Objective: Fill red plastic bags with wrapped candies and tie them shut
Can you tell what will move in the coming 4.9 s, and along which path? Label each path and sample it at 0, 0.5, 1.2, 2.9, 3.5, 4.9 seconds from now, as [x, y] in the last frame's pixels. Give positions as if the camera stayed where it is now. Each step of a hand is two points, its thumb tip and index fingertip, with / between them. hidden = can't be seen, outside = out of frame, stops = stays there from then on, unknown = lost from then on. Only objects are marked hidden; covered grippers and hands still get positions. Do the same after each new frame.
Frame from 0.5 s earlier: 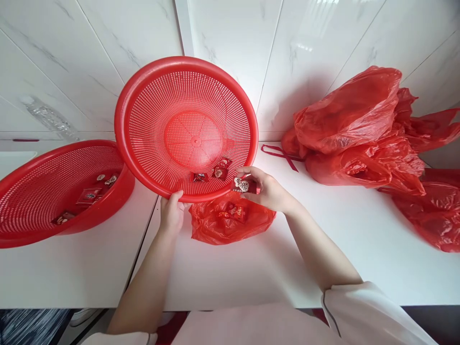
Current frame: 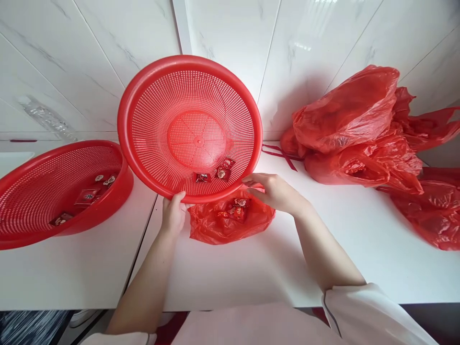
red plastic colander: [190, 130] [228, 137] [213, 134] [239, 138] [200, 129] [224, 137]
red wrapped candy with white edge: [224, 172] [239, 183] [239, 176] hidden [227, 216] [227, 216]
small dark wrapped candy: [203, 177] [203, 177] [203, 177] [220, 187] [230, 181] [252, 219]
left hand: [185, 191]/[184, 182] [199, 198]/[200, 190] [190, 193]/[188, 182] [202, 201]/[203, 189] [186, 192]/[183, 183] [197, 196]/[196, 189]
right hand: [252, 189]/[241, 184] [254, 184]/[243, 172] [246, 182]/[242, 157] [226, 201]/[219, 181] [240, 186]/[232, 176] [235, 201]/[229, 184]

